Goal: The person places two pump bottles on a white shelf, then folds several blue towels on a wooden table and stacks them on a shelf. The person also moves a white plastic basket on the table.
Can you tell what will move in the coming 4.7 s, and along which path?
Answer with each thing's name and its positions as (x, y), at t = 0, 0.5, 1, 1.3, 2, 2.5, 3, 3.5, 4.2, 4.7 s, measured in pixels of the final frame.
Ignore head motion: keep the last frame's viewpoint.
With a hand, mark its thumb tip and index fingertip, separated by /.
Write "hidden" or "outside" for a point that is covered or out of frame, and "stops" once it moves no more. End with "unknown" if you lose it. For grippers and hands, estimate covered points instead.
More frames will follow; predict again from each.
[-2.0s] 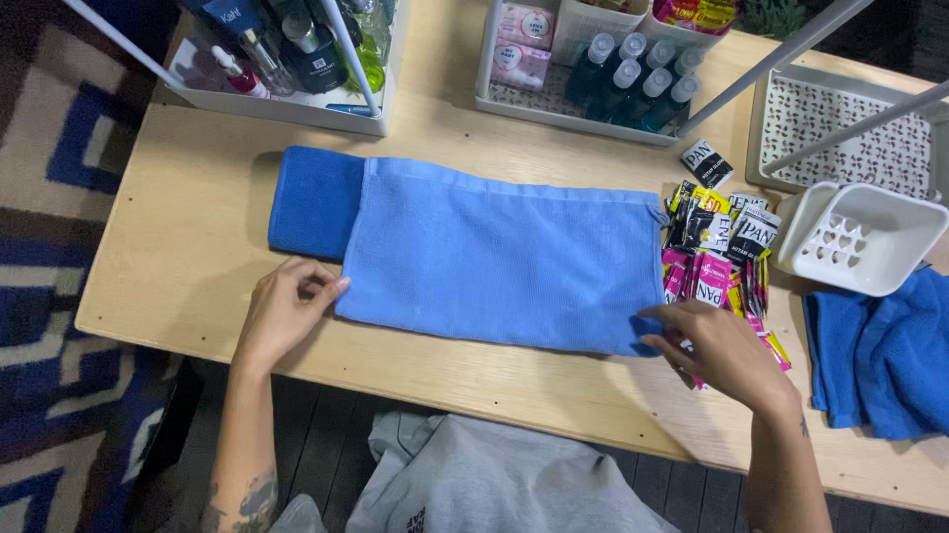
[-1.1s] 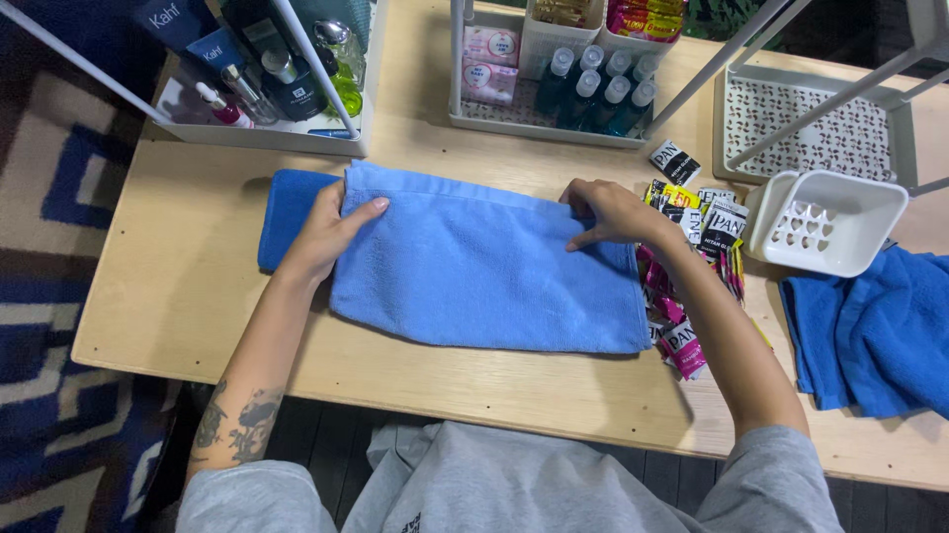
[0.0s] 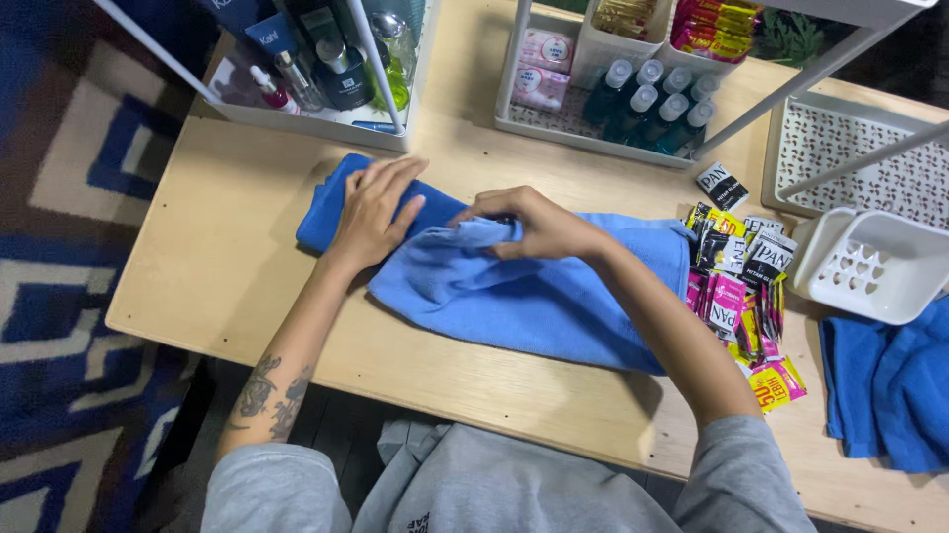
light blue towel: (541, 293) (577, 285) (722, 95) (593, 302) (554, 314) (561, 337) (559, 294) (563, 308) (579, 261) (580, 260)
thick dark blue folded towel: (356, 204) (381, 236) stops
left hand: (415, 198)/(424, 165) (441, 334)/(459, 225) (639, 79)/(630, 68) (523, 379)/(569, 358) (586, 280)/(559, 279) (644, 245)/(634, 236) (599, 362)/(588, 329) (456, 455)/(514, 411) (514, 294)/(501, 316) (539, 366)/(547, 283)
right hand: (491, 258)/(459, 224) (591, 219)/(583, 202) outside (763, 434)/(717, 401) (616, 389)/(627, 367) (610, 419)/(622, 408) (627, 482)/(624, 428) (637, 465)/(609, 436) (639, 305)/(665, 274) (616, 372)/(608, 310)

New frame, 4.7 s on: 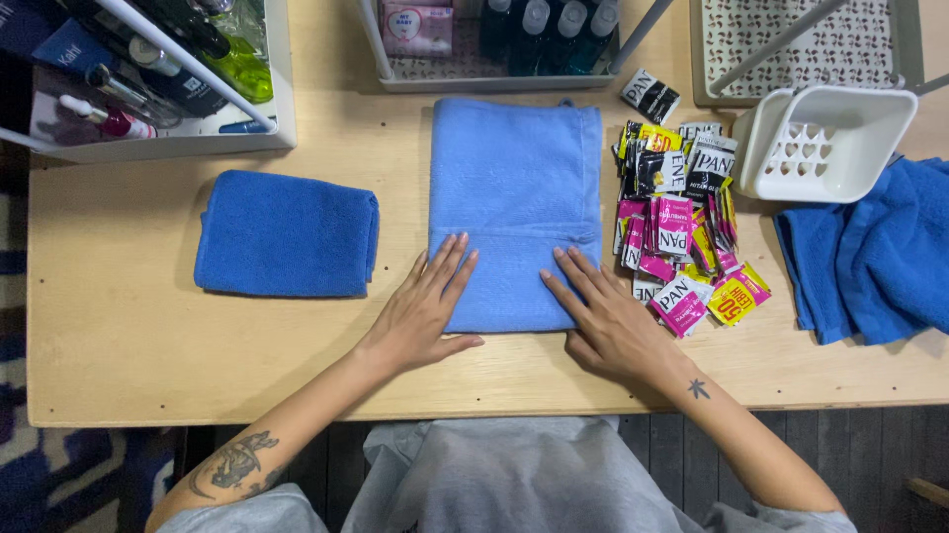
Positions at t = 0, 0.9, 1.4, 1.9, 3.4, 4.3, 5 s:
light blue towel: (515, 216) (506, 168) (515, 162) (524, 171) (524, 171) hidden (435, 160)
thick dark blue folded towel: (288, 234) (288, 234) (288, 234) (291, 217) (274, 227) (516, 161) (518, 162)
left hand: (484, 342)/(476, 253) (465, 162)/(415, 101) (513, 184)/(471, 110) (230, 185)/(176, 170) (216, 211)/(197, 214) (486, 151)/(467, 79) (434, 148)/(414, 129)
right hand: (567, 331)/(547, 269) (564, 129)/(588, 108) (526, 168)/(548, 115) (379, 214)/(386, 175) (321, 212)/(339, 157) (563, 147)/(571, 95) (575, 164)/(618, 121)

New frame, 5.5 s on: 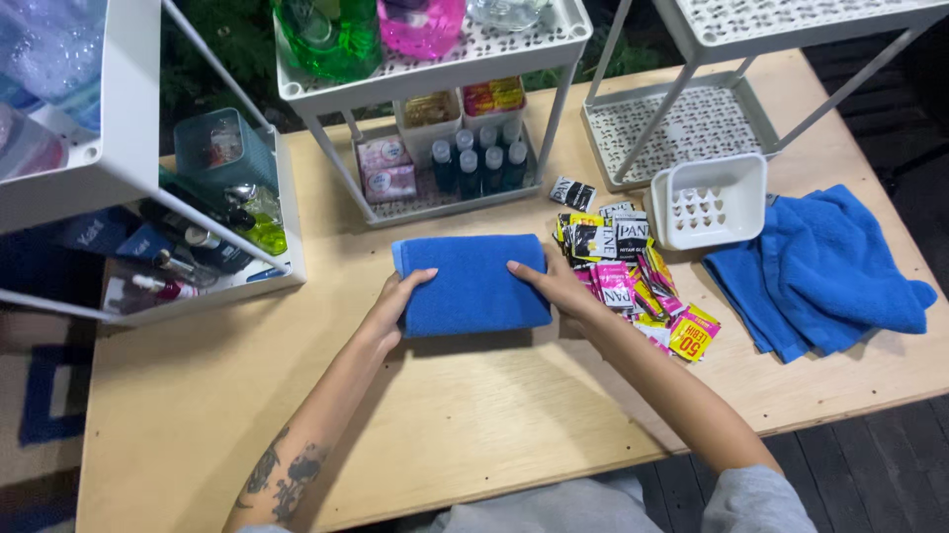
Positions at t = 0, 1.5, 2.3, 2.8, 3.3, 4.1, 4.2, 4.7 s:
light blue towel: (399, 264) outside outside outside hidden hidden hidden hidden
thick dark blue folded towel: (473, 284) outside outside (751, 29) stops
dark blue towel with label: (838, 266) (838, 266) (838, 266) (838, 266) (832, 267) outside (929, 298) (492, 313)
left hand: (432, 272)/(432, 267) outside outside outside (841, 294)/(851, 269) (946, 305)/outside (943, 276)/outside (472, 315)/(460, 265)
right hand: (510, 265)/(523, 248) outside outside outside (885, 279)/(901, 270) outside outside (576, 286)/(545, 236)

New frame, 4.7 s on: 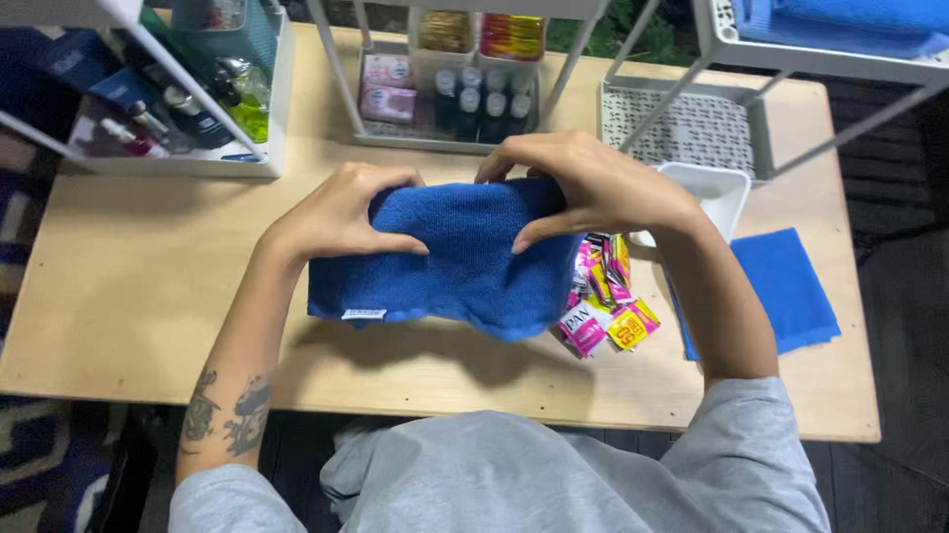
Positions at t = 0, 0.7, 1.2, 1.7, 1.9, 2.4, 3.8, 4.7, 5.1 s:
dark blue towel with label: (452, 255) (387, 223) (385, 231) (373, 231) (375, 236) (402, 237) (438, 235) (456, 239) (455, 238)
left hand: (421, 246)/(421, 195) (291, 246)/(271, 255) (279, 253)/(266, 264) (267, 275)/(248, 274) (277, 279)/(243, 269) (300, 248)/(293, 225) (429, 271)/(414, 206) (428, 248)/(413, 195) (392, 246)/(360, 210)
right hand: (521, 234)/(501, 177) (498, 203)/(508, 190) (488, 187)/(500, 160) (471, 176)/(489, 171) (476, 196)/(500, 191) (507, 226)/(526, 204) (451, 224)/(452, 189) (426, 246)/(432, 204) (428, 255)/(440, 211)

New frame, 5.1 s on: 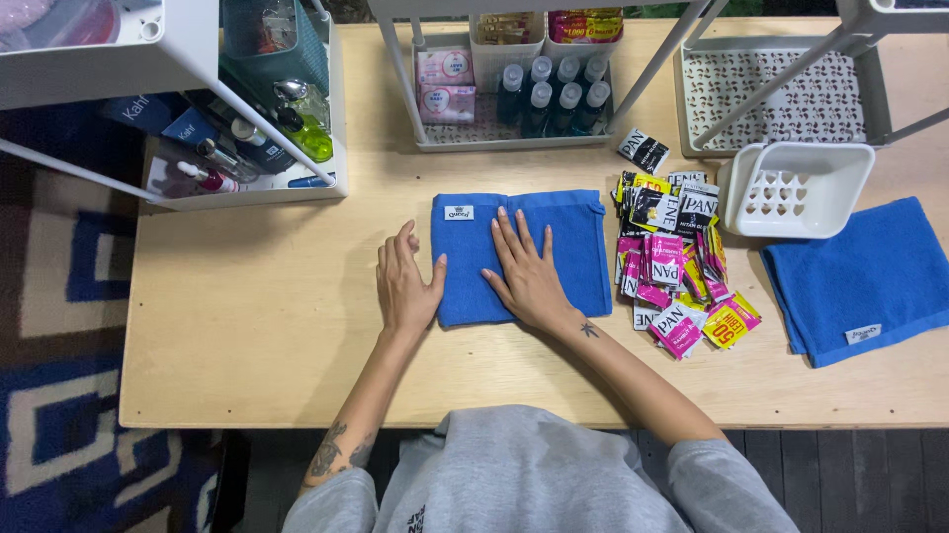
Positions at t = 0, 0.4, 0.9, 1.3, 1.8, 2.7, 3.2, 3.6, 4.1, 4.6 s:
dark blue towel with label: (519, 256) (524, 257) (556, 245) (555, 252) (562, 254) (370, 265) (360, 269) (353, 259) stops
dark blue towel with label: (860, 281) (860, 281) (860, 281) (860, 281) (860, 281) (860, 281) (860, 281) (860, 281) (860, 281) (892, 286)
left hand: (447, 261)/(412, 224) (469, 269)/(420, 209) (586, 265)/(582, 203) (586, 284)/(589, 213) (540, 250)/(523, 229) (354, 255)/(318, 218) (414, 267)/(393, 210) (601, 256)/(598, 193) (798, 323)/(818, 279) (830, 332)/(878, 253)
right hand: (486, 271)/(497, 221) (495, 254)/(486, 227) (588, 256)/(605, 214) (589, 281)/(605, 241) (567, 295)/(589, 249) (524, 294)/(519, 256) (545, 295)/(537, 257) (691, 269)/(691, 245) (811, 327)/(851, 307) outside

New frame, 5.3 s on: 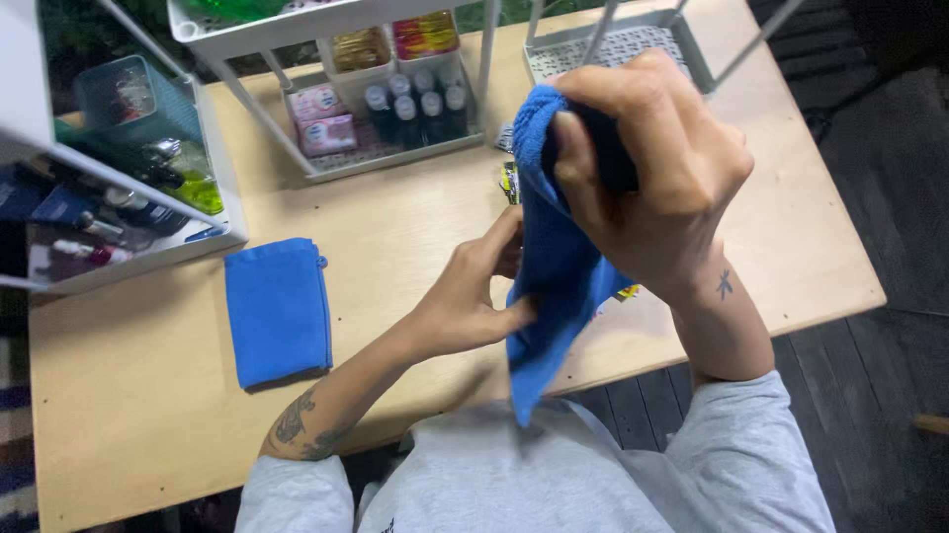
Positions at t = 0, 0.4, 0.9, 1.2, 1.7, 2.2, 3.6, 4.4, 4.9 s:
dark blue towel with label: (560, 259) (451, 153) (434, 289) (437, 295) (428, 306) (434, 319) (407, 249) (406, 206) (420, 183)
left hand: (534, 299)/(548, 217) (296, 189)/(305, 178) (351, 290)/(344, 289) (364, 299)/(332, 287) (316, 318)/(297, 306) (352, 228)/(355, 204) (347, 314)/(342, 300) (430, 292)/(397, 248) (270, 132)/(260, 124)
right hand: (587, 113)/(588, 94) (522, 85)/(541, 69) (495, 309)/(482, 290) (420, 222)/(418, 210) (445, 213)/(454, 199) (414, 256)/(406, 226) (493, 300)/(477, 290) (456, 225)/(441, 214) (532, 108)/(541, 84)

